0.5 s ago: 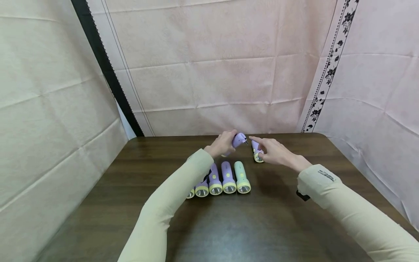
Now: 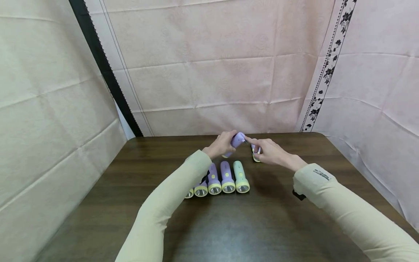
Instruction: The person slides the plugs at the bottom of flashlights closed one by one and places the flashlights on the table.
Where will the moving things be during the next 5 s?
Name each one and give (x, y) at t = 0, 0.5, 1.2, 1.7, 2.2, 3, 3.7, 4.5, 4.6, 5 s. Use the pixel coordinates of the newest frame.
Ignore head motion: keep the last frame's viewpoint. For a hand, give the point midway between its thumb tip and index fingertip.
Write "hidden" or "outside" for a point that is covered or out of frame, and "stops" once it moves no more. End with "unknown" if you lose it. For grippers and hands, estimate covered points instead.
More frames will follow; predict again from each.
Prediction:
purple flashlight with yellow rim: (235, 143) (235, 145) (234, 144) (208, 147) (187, 159) (173, 178) stops
left hand: (236, 143) (237, 144) (236, 142) (213, 141) (193, 149) (178, 169) (185, 155) (258, 142) (259, 144) (256, 146)
right hand: (248, 145) (249, 144) (246, 142) (251, 142) (254, 144) (256, 146) (263, 143) (277, 146) (278, 147) (282, 149)

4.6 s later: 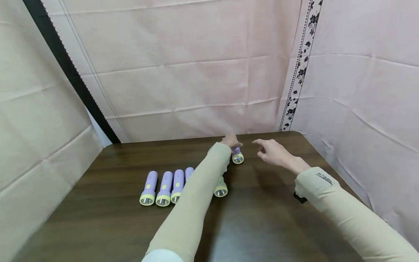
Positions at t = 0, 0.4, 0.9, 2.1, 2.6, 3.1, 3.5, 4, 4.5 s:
purple flashlight with yellow rim: (237, 154) (239, 154) (237, 141) (228, 143) (229, 145) (230, 146) (229, 153) (231, 172) (232, 180)
left hand: (237, 145) (236, 148) (237, 140) (229, 144) (231, 145) (233, 146) (234, 145) (233, 163) (235, 170)
right hand: (255, 147) (259, 149) (256, 144) (242, 144) stops

